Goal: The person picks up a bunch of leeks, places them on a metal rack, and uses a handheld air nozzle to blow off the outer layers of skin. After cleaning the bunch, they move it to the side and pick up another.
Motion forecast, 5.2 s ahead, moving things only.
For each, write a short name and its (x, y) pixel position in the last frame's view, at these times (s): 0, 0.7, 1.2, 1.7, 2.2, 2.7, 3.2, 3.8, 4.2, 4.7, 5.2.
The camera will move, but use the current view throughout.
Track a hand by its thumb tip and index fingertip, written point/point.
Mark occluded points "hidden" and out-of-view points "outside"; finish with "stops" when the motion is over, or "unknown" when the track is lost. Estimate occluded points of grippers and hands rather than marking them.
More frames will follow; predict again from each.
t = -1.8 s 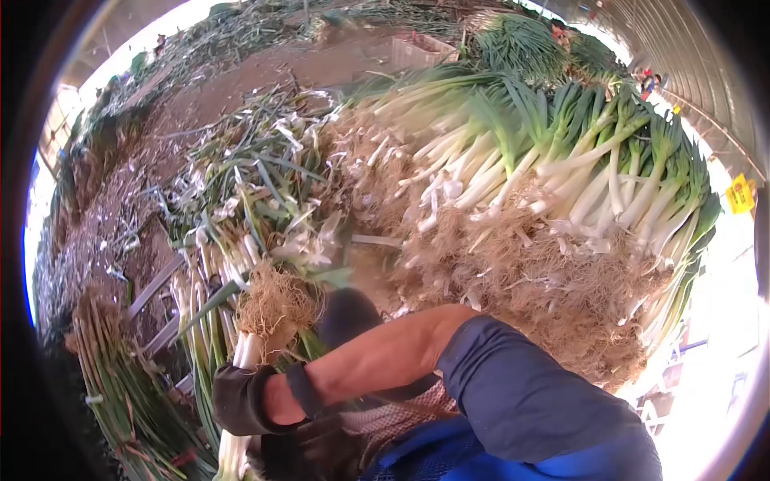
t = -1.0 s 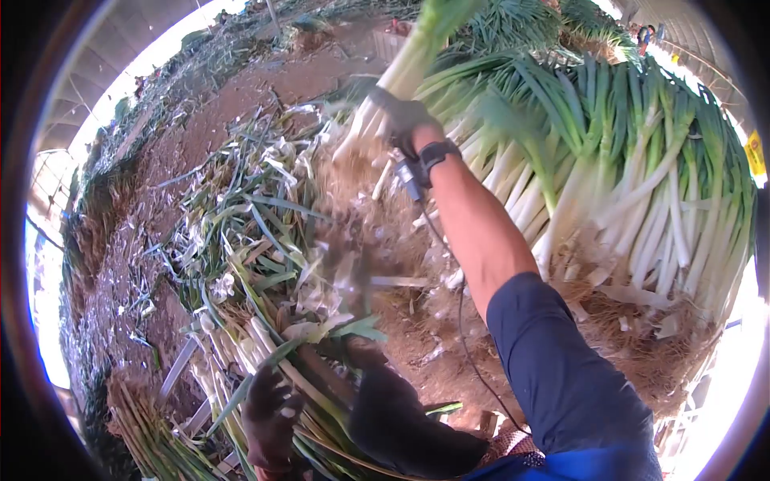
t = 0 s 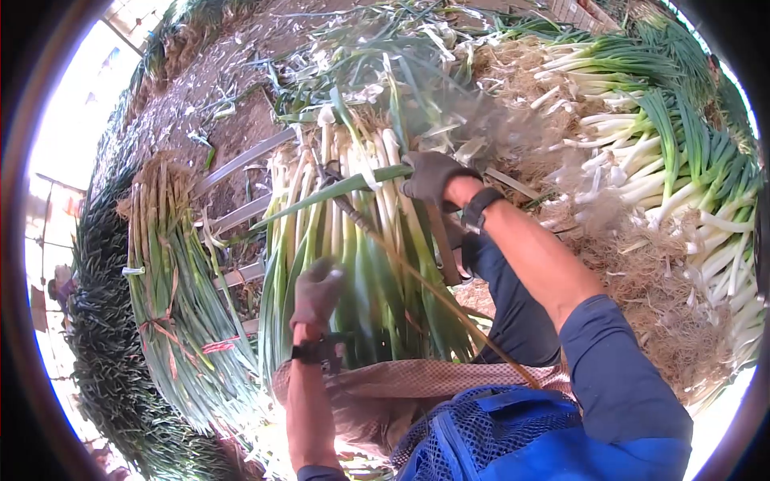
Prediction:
large bunch of leeks: (371, 240) (371, 240) (371, 240) (371, 240) (371, 240) (371, 240) (371, 240) (384, 230) (382, 230) (402, 222) (383, 230)
air nozzle with yellow hose: (351, 212) (351, 212) (398, 182) hidden hidden hidden hidden hidden hidden hidden hidden
loose green leek leaf: (349, 185) (361, 50) hidden hidden hidden hidden hidden hidden hidden hidden hidden
long leek leaf with pale end: hidden hidden hidden (240, 236) (271, 236) stops
left hand: (343, 269)/(336, 260) (391, 239)/(372, 257) (375, 246)/(365, 248) (245, 233)/(219, 231) (375, 259)/(363, 245) (385, 266)/(366, 253) (383, 265)/(366, 256) (392, 249)/(372, 243) (385, 243)/(370, 244) (394, 252)/(387, 231) (346, 230)/(328, 218)
right hand: (405, 188)/(409, 165) (383, 43)/(382, 43) (387, 177)/(385, 168) (445, 159)/(462, 159) (389, 144)/(395, 148) (407, 156)/(405, 154) (486, 64)/(474, 64) (408, 179)/(409, 183) (379, 208)/(389, 208) (405, 176)/(395, 184) (370, 189)/(367, 192)

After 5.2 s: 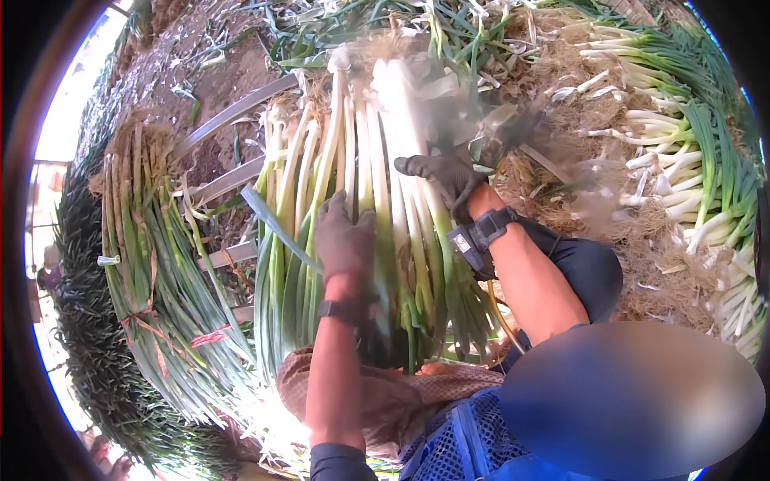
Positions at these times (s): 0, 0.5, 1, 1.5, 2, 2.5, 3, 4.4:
large bunch of leeks: (403, 204) (381, 201) (382, 197) (392, 194) (394, 193) (378, 203) (345, 324) (327, 420)
left hand: (367, 212)/(342, 193) (318, 207)/(301, 198) (319, 219)/(308, 215) (356, 216)/(341, 194) (374, 223)/(355, 209) (373, 227)/(360, 192) (429, 350)/(218, 251) (370, 436)/(293, 426)
right hand: (405, 162)/(397, 163) (393, 146)/(379, 153) (411, 150)/(391, 149) (428, 159)/(405, 150) (434, 161)/(409, 156) (408, 202)/(387, 201) (333, 298)/(301, 236) outside/(373, 469)

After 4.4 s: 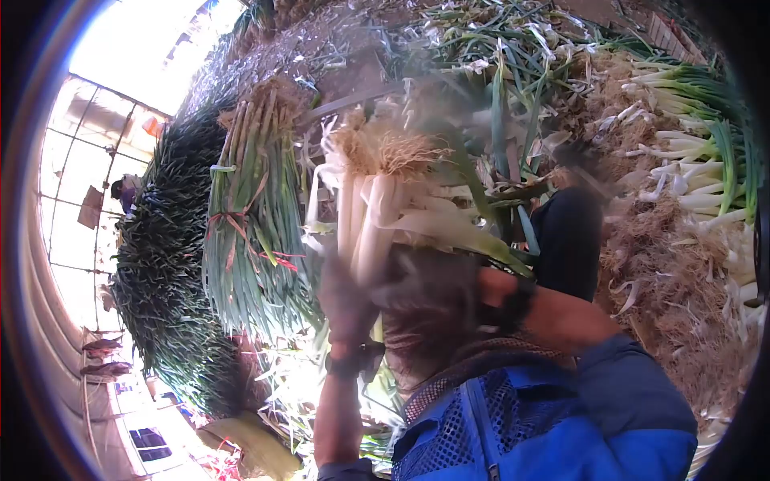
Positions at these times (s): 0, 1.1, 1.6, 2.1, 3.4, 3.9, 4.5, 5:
large bunch of leeks: (365, 265) (343, 256) (326, 269) (321, 284) (330, 283) (346, 287) (356, 281) (368, 293)
handful of leek skins and leaves: (451, 231) (421, 229) (473, 97) (433, 84) (407, 88) stops
left hand: (391, 275)/(342, 244) (370, 279)/(323, 246) (348, 296)/(321, 256) (341, 305)/(321, 275) (360, 308)/(305, 270) (370, 307)/(313, 274) (362, 288)/(336, 260) (395, 302)/(348, 260)
right hand: (379, 293)/(383, 273) (386, 219)/(404, 210) (473, 86)/(476, 83) (413, 53)/(420, 29) (534, 73)/(547, 70) (390, 94)/(387, 68) (418, 104)/(414, 84) (472, 44)/(482, 44)

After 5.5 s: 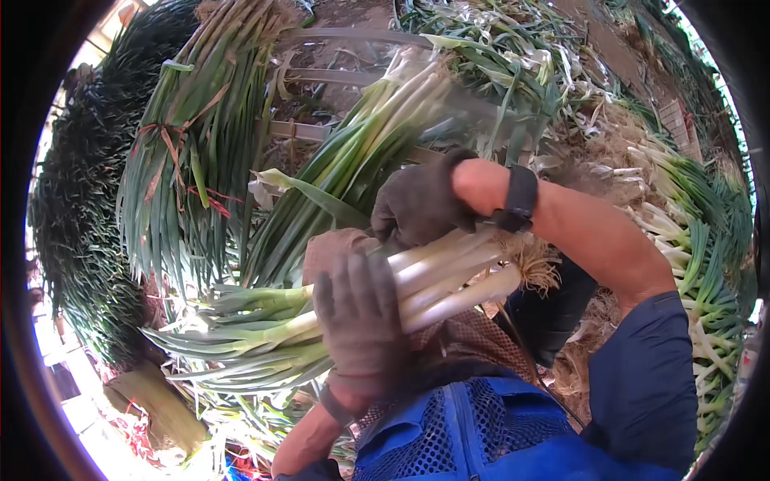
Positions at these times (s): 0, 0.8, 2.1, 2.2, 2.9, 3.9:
large bunch of leeks: (375, 301) (365, 289) (376, 308) (377, 301) (432, 283) (730, 194)
left hand: (391, 302)/(372, 257) (372, 304)/(333, 258) (457, 300)/(451, 261) (506, 362)/(510, 323) (487, 293)/(484, 267) (724, 203)/(728, 174)
right hand: (404, 240)/(391, 231) (560, 97)/(565, 96) (475, 296)/(440, 225) (485, 299)/(449, 232) (448, 281)/(438, 262) (718, 194)/(711, 186)

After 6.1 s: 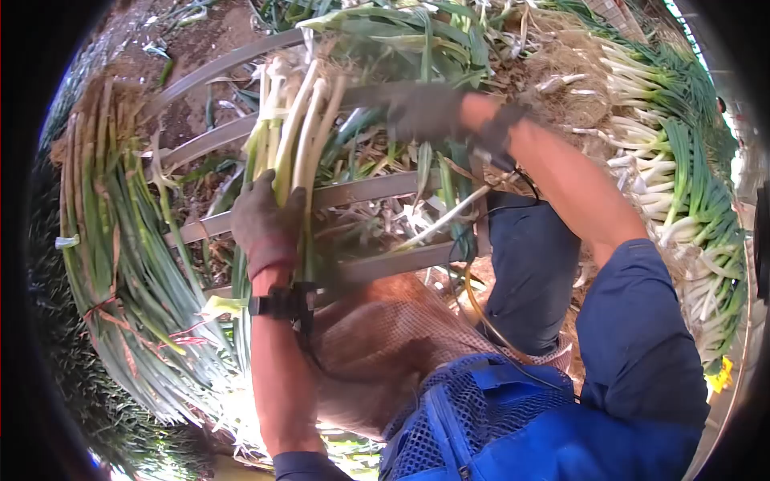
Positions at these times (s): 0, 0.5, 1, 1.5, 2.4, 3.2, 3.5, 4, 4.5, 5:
bunch of a few leeks: (279, 174) (280, 186) (287, 174) (288, 163) (312, 186) (305, 182) (330, 190) (313, 190) (310, 177) (285, 120)
thin leek stalk: (448, 216) (431, 233) (426, 203) hidden hidden hidden hidden hidden hidden hidden
left hand: (309, 196)/(285, 178) (346, 209)/(330, 190) (292, 191)/(275, 183) (288, 194)/(268, 184) (304, 218)/(285, 211) (270, 188)/(254, 179) (265, 186)/(228, 161) (259, 194)/(255, 194) (275, 202)/(275, 191) (112, 408)/(119, 409)
right hand: (405, 129)/(399, 128) (472, 216)/(460, 209) (484, 165)/(487, 156) (367, 98)/(364, 96) (336, 160)/(322, 160) (313, 143)/(300, 150) (334, 143)/(316, 138) (303, 128)/(295, 130) (295, 148)/(284, 151) (318, 54)/(297, 61)

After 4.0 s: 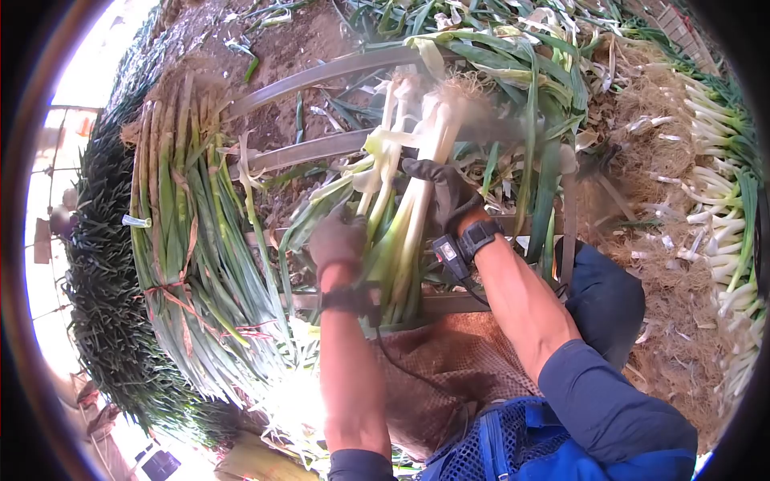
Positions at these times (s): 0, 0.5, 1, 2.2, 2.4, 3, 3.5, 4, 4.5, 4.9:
bunch of a few leeks: (403, 210) (411, 211) (430, 270) (399, 439) (412, 461) (385, 455) outside outside (358, 480) (387, 469)
handful of leek skins and leaves: hidden hidden hidden (585, 411) (581, 421) (463, 415) (522, 413) (549, 420) (671, 258) (503, 304)
left hand: (355, 217)/(350, 215) (373, 229)/(373, 218) (168, 397)/(174, 398) (438, 439)/(401, 422) (449, 463)/(417, 444) (412, 465)/(380, 452) outside outside outside/(375, 463) outside/(399, 462)
right hand: (410, 162)/(399, 160) (403, 185)/(389, 184) (485, 154)/(452, 144) outside outside/(454, 470) (460, 409)/(470, 360) (495, 460)/(469, 409) (494, 477)/(483, 435) (631, 300)/(607, 257) (513, 309)/(509, 263)

